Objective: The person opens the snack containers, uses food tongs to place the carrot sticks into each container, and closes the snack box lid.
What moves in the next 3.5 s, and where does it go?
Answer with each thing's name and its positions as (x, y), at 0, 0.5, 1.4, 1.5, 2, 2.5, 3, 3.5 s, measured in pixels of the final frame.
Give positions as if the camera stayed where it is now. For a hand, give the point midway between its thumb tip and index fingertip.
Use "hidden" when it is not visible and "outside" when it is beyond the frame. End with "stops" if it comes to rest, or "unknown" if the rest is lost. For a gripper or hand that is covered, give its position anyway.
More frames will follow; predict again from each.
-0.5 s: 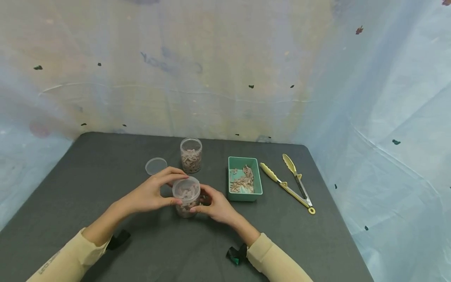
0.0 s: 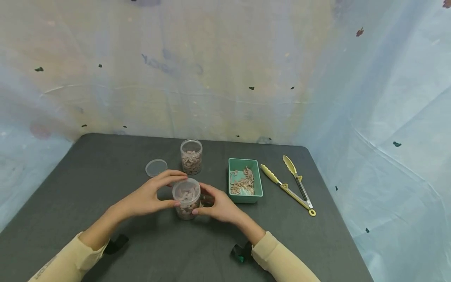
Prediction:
clear round plastic lid: (156, 168) (156, 168) (157, 166) (157, 166) (159, 158) (174, 144) (189, 144) (191, 146)
left hand: (179, 191) (160, 160) (158, 167) (158, 168) (159, 158) (174, 144) (189, 144) (192, 146)
right hand: (191, 197) (202, 162) (192, 153) stops

